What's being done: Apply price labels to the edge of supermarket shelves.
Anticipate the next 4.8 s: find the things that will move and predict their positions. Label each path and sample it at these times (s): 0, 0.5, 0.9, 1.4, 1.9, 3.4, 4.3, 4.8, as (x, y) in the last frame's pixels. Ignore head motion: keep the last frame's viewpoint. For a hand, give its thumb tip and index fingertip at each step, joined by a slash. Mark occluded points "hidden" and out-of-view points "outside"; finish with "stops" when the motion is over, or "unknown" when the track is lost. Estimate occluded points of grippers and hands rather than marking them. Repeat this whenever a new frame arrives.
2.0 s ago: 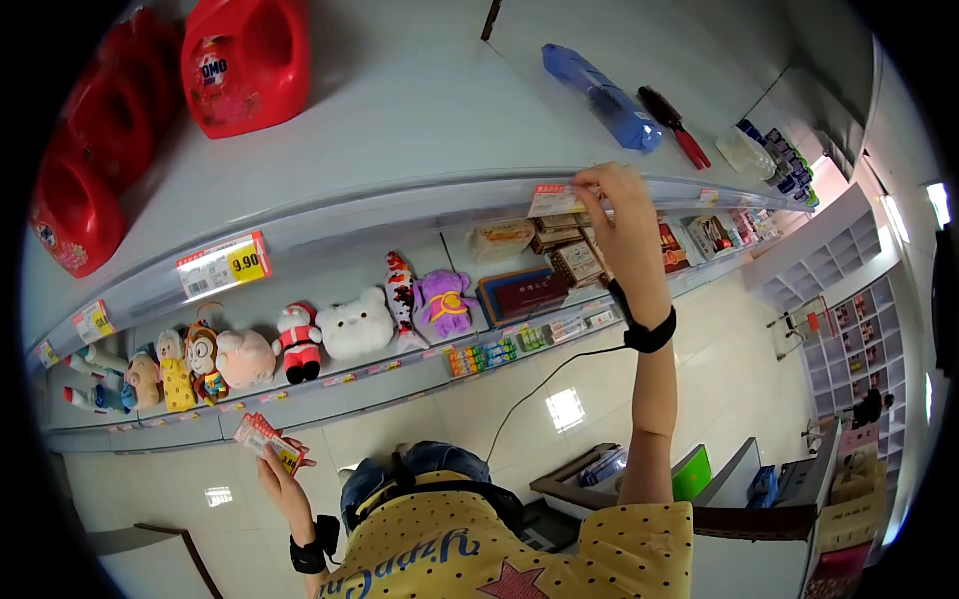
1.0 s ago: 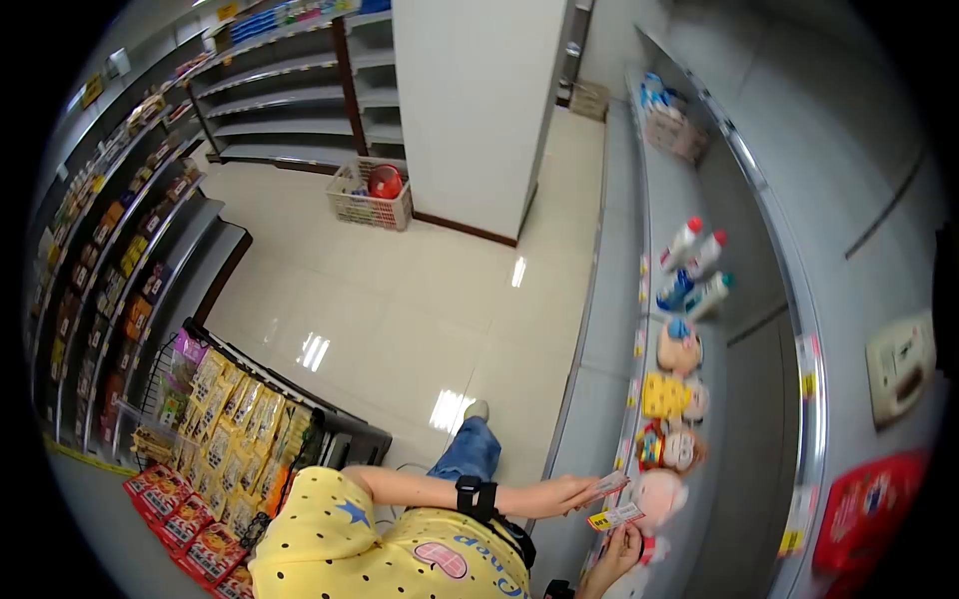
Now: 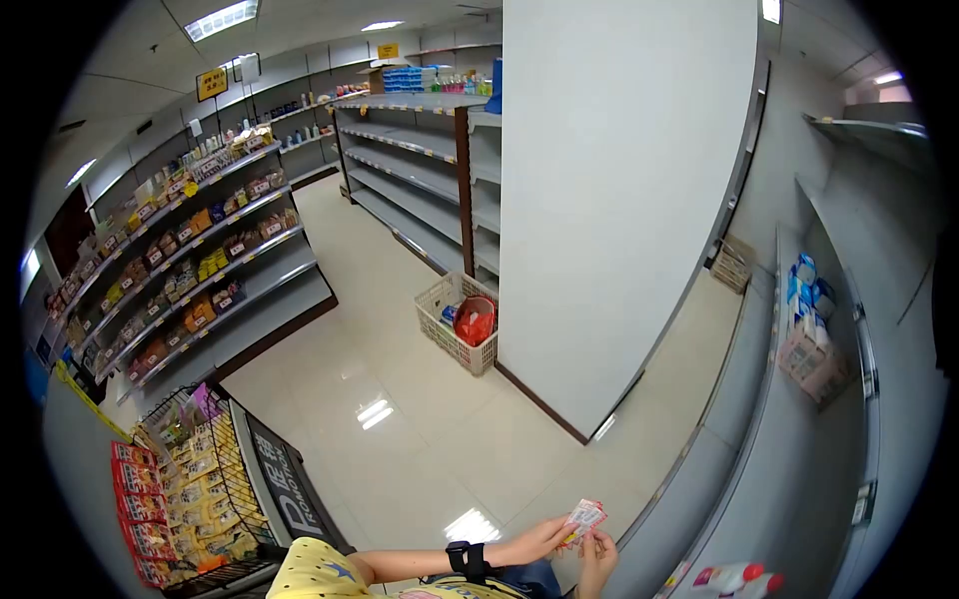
stack of price labels: (583, 521) (652, 409) (702, 337) (713, 296) (728, 249) (706, 177) (675, 161) (642, 149)
red and white price label: hidden hidden hidden hidden hidden hidden (678, 162) (656, 157)
left hand: (576, 523)/(587, 522) (652, 407)/(654, 421) (703, 333)/(704, 345) (714, 293)/(715, 303) (729, 249)/(729, 256) (706, 176)/(707, 179) (676, 160)/(676, 163) (642, 148)/(642, 152)
right hand: (590, 530)/(589, 529) (701, 418)/(698, 417) (737, 322)/(736, 324) (740, 263)/(740, 264) (740, 234)/(739, 235) (710, 180)/(708, 182) (680, 161)/(679, 163) (659, 157)/(659, 158)

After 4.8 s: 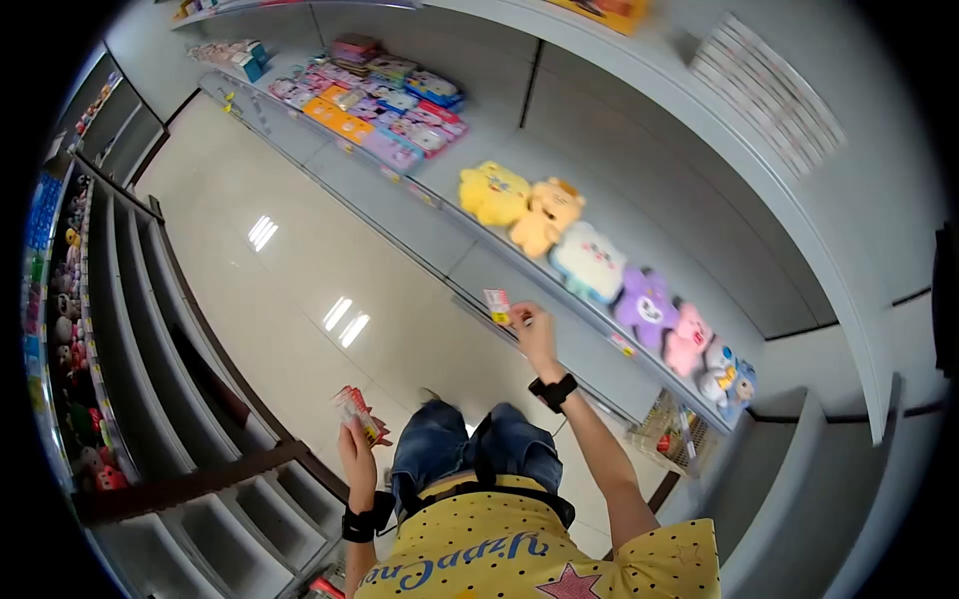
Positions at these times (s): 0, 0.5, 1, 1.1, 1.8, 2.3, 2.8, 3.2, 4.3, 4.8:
stack of price labels: (360, 415) (287, 321) (181, 352) (161, 361) (140, 406) (140, 420) (150, 442) (149, 441) (146, 449) (145, 448)
red and white price label: (498, 305) (372, 256) (184, 283) (152, 300) (81, 423) (82, 442) (94, 451) stops
left hand: (355, 414)/(371, 407) (269, 323)/(287, 326) (177, 354)/(189, 347) (160, 363)/(171, 356) (137, 408)/(141, 400) (137, 419)/(141, 412) (148, 444)/(150, 436) stops
right hand: (510, 306)/(510, 306) (387, 241)/(394, 244) (216, 273)/(218, 272) (184, 289)/(187, 289) (97, 419)/(97, 421) (99, 447)/(98, 448) (102, 449)/(102, 450) stops

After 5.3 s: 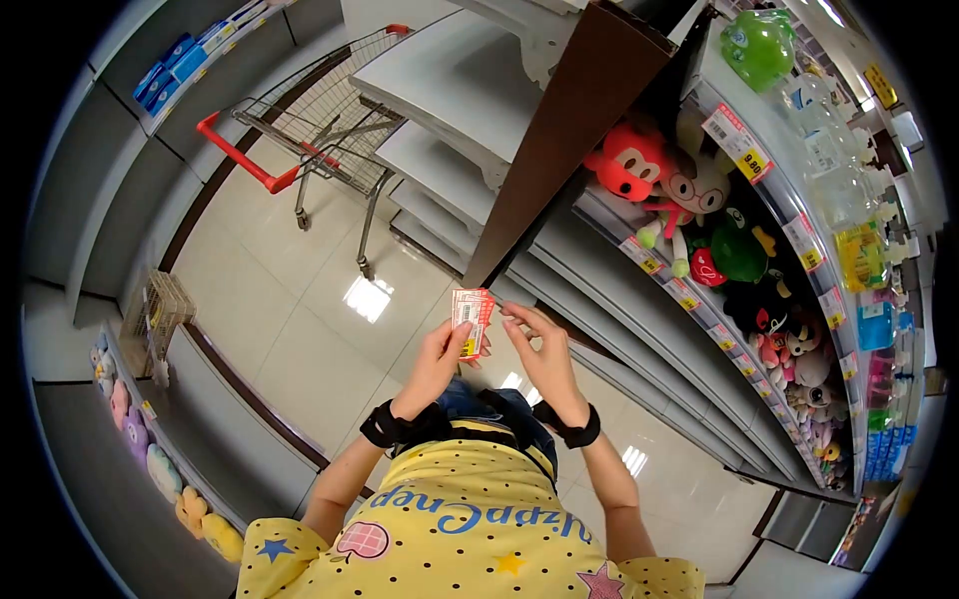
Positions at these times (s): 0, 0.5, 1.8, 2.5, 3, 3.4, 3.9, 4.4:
stack of price labels: (470, 319) (470, 320) (449, 309) (431, 317) (435, 317) (432, 318) (374, 357) (324, 495)
red and white price label: hidden hidden (613, 225) (616, 212) (601, 218) (589, 209) (590, 231) hidden
left hand: (463, 321)/(480, 327) (468, 325)/(487, 325) (445, 312)/(462, 314) (424, 320)/(441, 326) (427, 319)/(445, 324) (425, 321)/(443, 326) (358, 369)/(384, 358) (333, 507)/(336, 492)
right hand: (517, 320)/(517, 302) (508, 324)/(512, 300) (621, 236)/(619, 233) (630, 208)/(629, 206) (618, 212)/(616, 208) (606, 211)/(605, 206) (556, 233)/(558, 220) (335, 501)/(319, 484)

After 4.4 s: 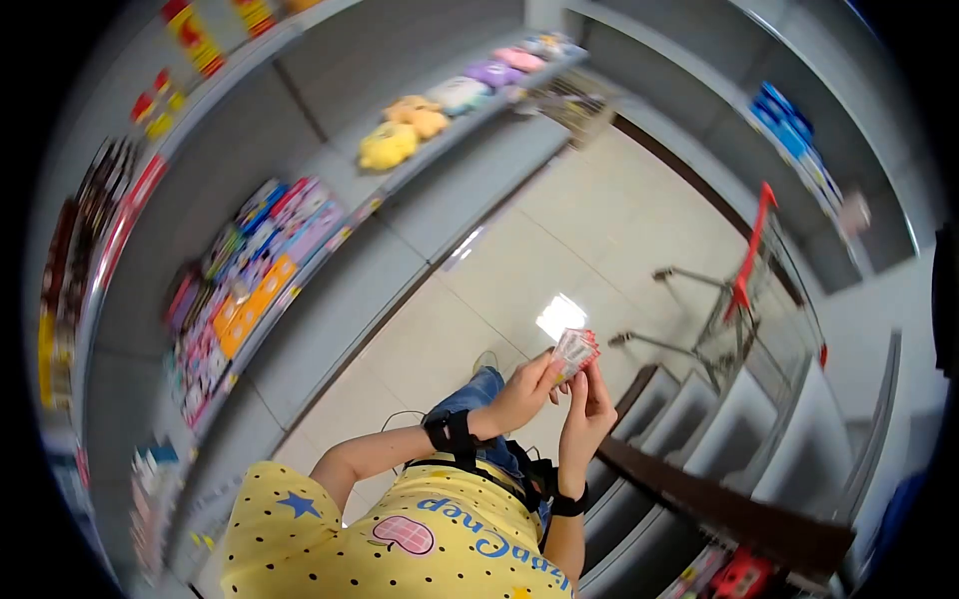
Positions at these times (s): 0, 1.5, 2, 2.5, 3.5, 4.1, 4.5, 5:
stack of price labels: (574, 353) (364, 226) (389, 226) (394, 224) (402, 226) (390, 192) (389, 204) (410, 185)
red and white price label: hidden (419, 158) (402, 165) (403, 159) (405, 172) stops
red and white price label: hidden hidden hidden hidden hidden hidden (400, 188) (445, 139)
left hand: (558, 360)/(567, 362) (364, 224)/(375, 223) (388, 223)/(400, 225) (393, 222)/(404, 222) (401, 222)/(411, 224) (391, 189)/(397, 189) (398, 198)/(402, 197) (413, 182)/(420, 182)
right hand: (578, 370)/(586, 351) (419, 153)/(419, 152) (404, 157)/(402, 157) (402, 152)/(401, 152) (407, 170)/(405, 171) (395, 168)/(387, 174) (409, 183)/(407, 185) (445, 132)/(444, 133)

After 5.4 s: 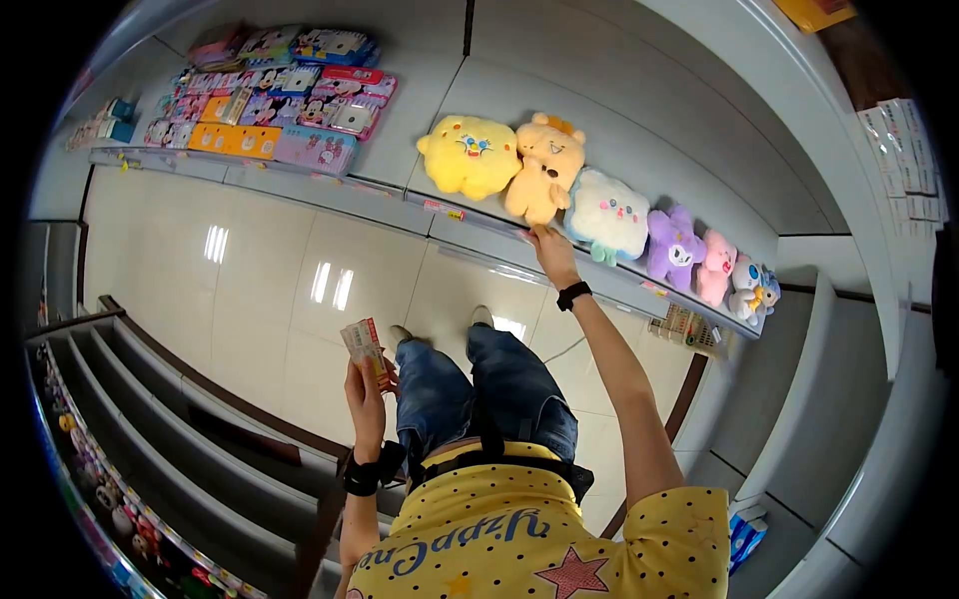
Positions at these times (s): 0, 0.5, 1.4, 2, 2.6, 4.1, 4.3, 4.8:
stack of price labels: (364, 347) (384, 379) (379, 391) (389, 404) (417, 377) (476, 384) (512, 389) (524, 410)
red and white price label: (529, 235) (526, 227) (514, 226) (508, 230) (517, 235) stops
left hand: (365, 354)/(382, 349) (386, 385)/(401, 376) (380, 396)/(394, 387) (389, 408)/(402, 398) (404, 384)/(431, 375) (472, 388)/(484, 379) (508, 392)/(517, 382) (522, 415)/(531, 403)
right hand: (531, 235)/(534, 234) (534, 230)/(535, 224) (521, 230)/(520, 229) (514, 240)/(513, 236) (459, 323)/(445, 305) (597, 262)/(599, 260) (599, 259)/(600, 258) (605, 258)/(605, 257)

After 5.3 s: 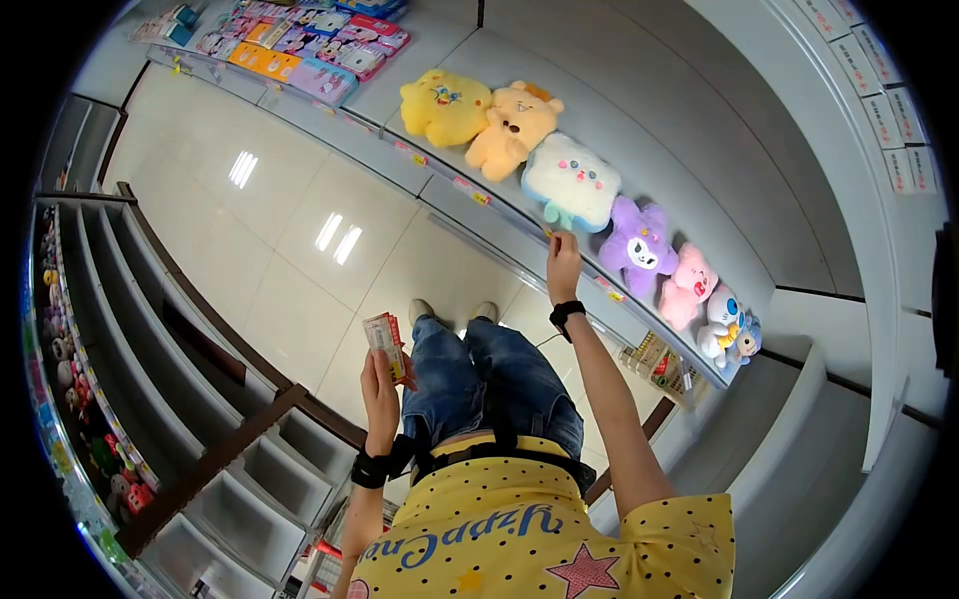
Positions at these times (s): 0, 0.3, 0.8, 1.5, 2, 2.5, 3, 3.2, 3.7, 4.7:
stack of price labels: (387, 344) (385, 352) (387, 356) (386, 357) (406, 331) (405, 329) (430, 357) (420, 363) (452, 374) (544, 429)
red and white price label: (550, 232) (549, 238) (541, 236) (527, 226) stops
red and white price label: hidden hidden hidden hidden hidden hidden hidden hidden (453, 388) (673, 331)
left hand: (378, 347)/(400, 345) (375, 354)/(397, 352) (379, 358)/(402, 355) (378, 358)/(399, 356) (389, 342)/(411, 338) (401, 327)/(423, 327) (416, 354)/(439, 358) (413, 363)/(437, 367) (447, 375)/(469, 378) (543, 433)/(548, 428)
right hand: (554, 234)/(555, 232) (554, 238)/(555, 235) (545, 234)/(546, 232) (538, 233)/(537, 230) (496, 266)/(496, 256) (434, 332)/(432, 299) (458, 362)/(463, 346) (443, 371)/(453, 357) (478, 391)/(483, 381) (674, 334)/(676, 331)

